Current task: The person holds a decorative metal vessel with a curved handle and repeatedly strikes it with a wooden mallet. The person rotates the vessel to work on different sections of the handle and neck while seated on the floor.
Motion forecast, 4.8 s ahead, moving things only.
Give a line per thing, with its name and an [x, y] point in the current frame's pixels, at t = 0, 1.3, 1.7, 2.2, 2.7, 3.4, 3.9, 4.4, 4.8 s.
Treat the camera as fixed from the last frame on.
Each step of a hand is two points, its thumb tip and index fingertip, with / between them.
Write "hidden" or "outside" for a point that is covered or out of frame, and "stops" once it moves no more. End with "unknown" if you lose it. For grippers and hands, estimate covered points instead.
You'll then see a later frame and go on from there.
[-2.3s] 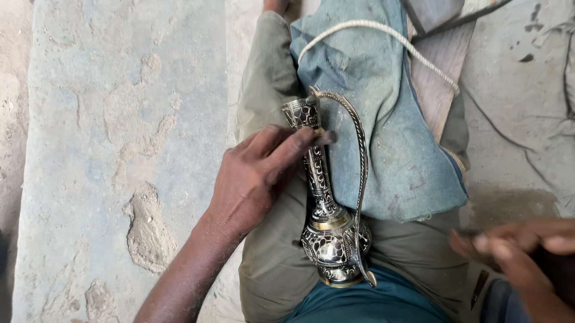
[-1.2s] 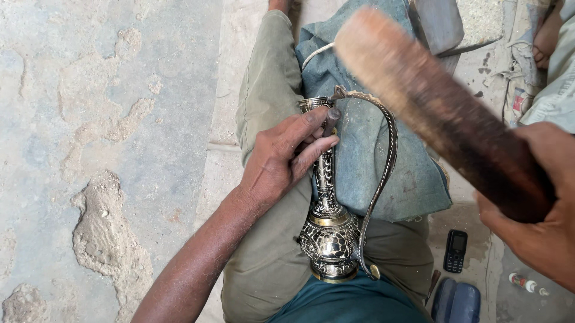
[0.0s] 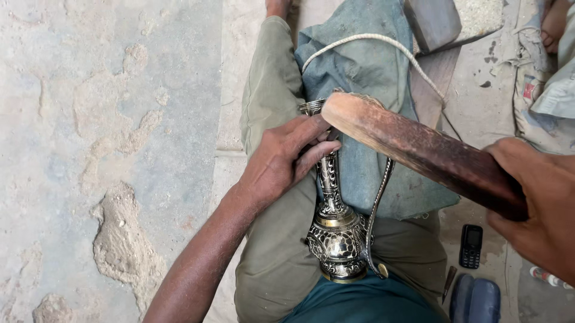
engraved metal vessel with curved handle: [334, 210] [338, 210] [340, 211] [340, 211] [339, 211] [336, 206] [341, 201] stops
wooden mallet stick: [427, 154] [491, 116] [443, 147] [464, 138] [442, 157] [523, 177] [519, 124] [533, 68] [439, 70]
small metal punch: [329, 135] [345, 130] [344, 133] [345, 134] [342, 137] [248, 101] [317, 81] [302, 76] [319, 90]
left hand: [337, 150]/[335, 123] [337, 155]/[341, 123] [341, 151]/[347, 120] [340, 153]/[347, 122] [334, 155]/[343, 128] [268, 117]/[254, 94] [328, 101]/[317, 73] [317, 94]/[304, 62] [329, 102]/[320, 78]
right hand: [476, 204]/[477, 168] [511, 213]/[493, 191] [484, 216]/[488, 182] [483, 216]/[492, 180] [477, 219]/[488, 191] [441, 164]/[459, 157] [437, 146]/[455, 130] [468, 152]/[476, 129] [501, 121]/[503, 101]

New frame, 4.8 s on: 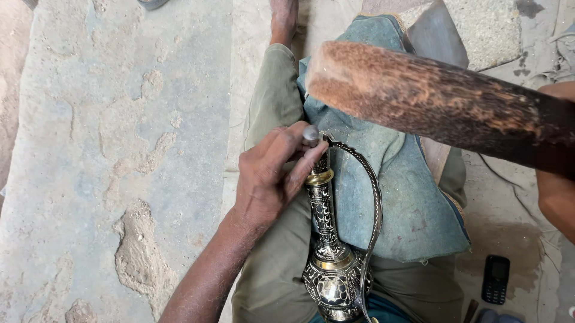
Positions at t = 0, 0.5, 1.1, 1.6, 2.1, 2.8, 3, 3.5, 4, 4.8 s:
wooden mallet stick: [445, 106] [466, 64] [425, 94] [489, 69] [476, 88] [455, 110] [450, 125] [451, 92] [439, 104] [520, 69]
small metal punch: [309, 140] [313, 128] [316, 129] [320, 128] [324, 127] [328, 126] [326, 132] [318, 129] [317, 137] [292, 141]
left hand: [320, 150]/[310, 129] [322, 150]/[310, 115] [324, 150]/[316, 113] [323, 152]/[316, 114] [323, 154]/[320, 119] [326, 152]/[322, 115] [327, 153]/[324, 116] [322, 155]/[314, 119] [323, 154]/[314, 121] [307, 153]/[294, 136]
right hand: [511, 165]/[513, 144] [506, 140]/[503, 114] [502, 133]/[488, 106] [515, 142]/[496, 119] [504, 137]/[499, 117] [518, 145]/[506, 133] [514, 144]/[504, 133] [524, 143]/[514, 133] [510, 137]/[501, 125] [502, 156]/[512, 136]

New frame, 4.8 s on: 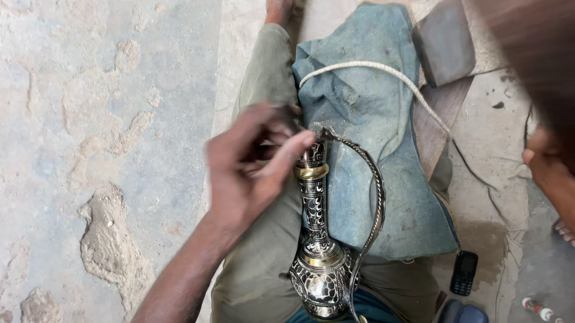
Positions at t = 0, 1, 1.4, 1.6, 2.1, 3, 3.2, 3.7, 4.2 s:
wooden mallet stick: [539, 63] [568, 118] [445, 118] [443, 134] [459, 117] [486, 118] [465, 133] [503, 128] outside
small metal punch: [293, 124] [304, 122] [316, 135] [321, 137] [322, 133] [326, 142] [327, 142] [331, 143] [322, 140]
left hand: [308, 138]/[295, 119] [314, 149]/[306, 110] [320, 154]/[316, 116] [322, 154]/[318, 118] [322, 156]/[320, 115] [326, 160]/[332, 124] [325, 160]/[331, 122] [327, 161]/[340, 123] [322, 159]/[326, 124]
right hand: [505, 153]/[520, 133] [500, 179]/[517, 176] [530, 166]/[523, 122] [528, 169]/[509, 129] [521, 169]/[513, 129] [556, 179]/[554, 163] [560, 179]/[560, 166] [567, 176]/[568, 170] [568, 182]/[573, 181]

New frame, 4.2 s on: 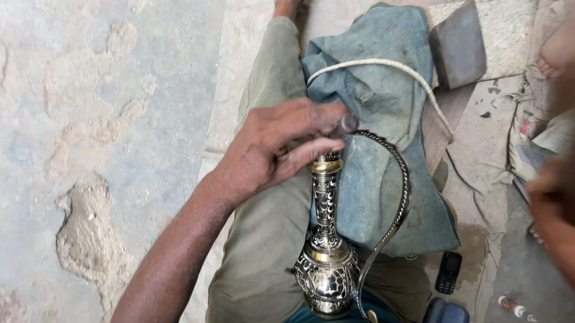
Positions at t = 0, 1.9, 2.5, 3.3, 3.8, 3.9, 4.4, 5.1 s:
engraved metal vessel with curved handle: [326, 243] [326, 241] [329, 239] [333, 239] [336, 239] [338, 241] [345, 242] [344, 238]
wooden mallet stick: [565, 126] [459, 103] [456, 110] [464, 71] [440, 117] [456, 81] [523, 80] [536, 93]
small metal punch: [342, 127] [328, 117] [325, 109] [333, 107] [338, 115] [337, 111] [343, 113] [347, 110]
left hand: [340, 147]/[348, 111] [336, 135]/[331, 101] [337, 126]/[326, 91] [343, 132]/[337, 88] [343, 135]/[339, 96] [343, 135]/[340, 96] [344, 140]/[345, 98] [345, 139]/[349, 97]
right hand: [542, 185]/[546, 185] [552, 148]/[554, 143] [547, 147]/[542, 107] [516, 156]/[516, 106] [509, 137]/[516, 106] [512, 144]/[517, 111] [509, 153]/[511, 109] [504, 164]/[484, 133]

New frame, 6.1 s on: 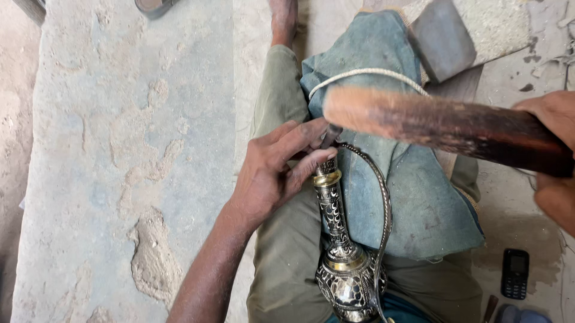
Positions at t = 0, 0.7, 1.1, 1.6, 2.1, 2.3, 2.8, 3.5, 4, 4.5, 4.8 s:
engraved metal vessel with curved handle: [342, 250] [337, 252] [335, 253] [334, 255] [332, 263] [332, 263] [332, 263] [332, 263] [353, 266] [345, 265] [342, 264]
wooden mallet stick: [449, 127] [557, 143] [572, 158] [432, 80] outside [483, 232] [432, 266] [432, 266] [445, 268] [537, 213] [527, 166]
small metal punch: [330, 136] [325, 123] [297, 121] [310, 134] [230, 169] [241, 211] [286, 263] [249, 228] [365, 170] [370, 166] [371, 166]
left hand: [332, 157]/[328, 121] [330, 150]/[322, 114] [316, 138]/[298, 124] [323, 148]/[312, 121] [254, 175]/[232, 162] [247, 215]/[243, 200] [284, 268]/[289, 247] [268, 240]/[255, 224] [359, 193]/[371, 163] [357, 190]/[375, 158] [354, 187]/[360, 163]
right hand: [529, 143]/[517, 129] [523, 128]/[507, 113] [541, 122]/[553, 116] [525, 116]/[517, 80] [519, 198]/[545, 170] [470, 255]/[496, 233] outside [448, 285]/[468, 247] [431, 281]/[445, 232] [487, 247]/[501, 235] [485, 220]/[490, 212]

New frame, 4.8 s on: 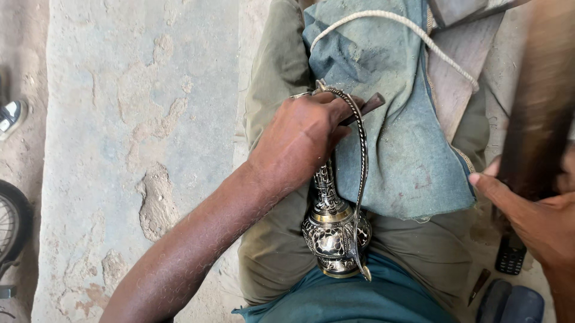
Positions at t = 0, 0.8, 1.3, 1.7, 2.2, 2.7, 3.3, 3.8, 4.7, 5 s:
engraved metal vessel with curved handle: [329, 205] [324, 207] [326, 203] [322, 207] [322, 200] [317, 201] [311, 205] [313, 204] [329, 198] [331, 197]
wooden mallet stick: [537, 117] [538, 192] [458, 166] [499, 129] [559, 256] [538, 113] [549, 120] [434, 142] [514, 236] [524, 151]
small metal punch: [363, 109] [353, 126] [357, 135] [351, 133] [347, 122] [342, 111] [338, 118] [333, 120] [351, 131] [352, 120]
left hand: [345, 130]/[352, 106] [341, 143]/[355, 110] [339, 150]/[356, 128] [340, 146]/[349, 123] [333, 139]/[342, 113] [331, 134]/[337, 104] [329, 137]/[339, 106] [328, 142]/[333, 111] [340, 153]/[351, 125] [345, 143]/[355, 109]
right hand: [486, 176]/[492, 169] [493, 205]/[525, 170] [500, 216]/[497, 182] [474, 193]/[484, 166] [521, 227]/[533, 217] [510, 216]/[537, 227] [526, 238]/outside [474, 232]/[503, 171] [486, 229]/[482, 205] [472, 198]/[481, 191]

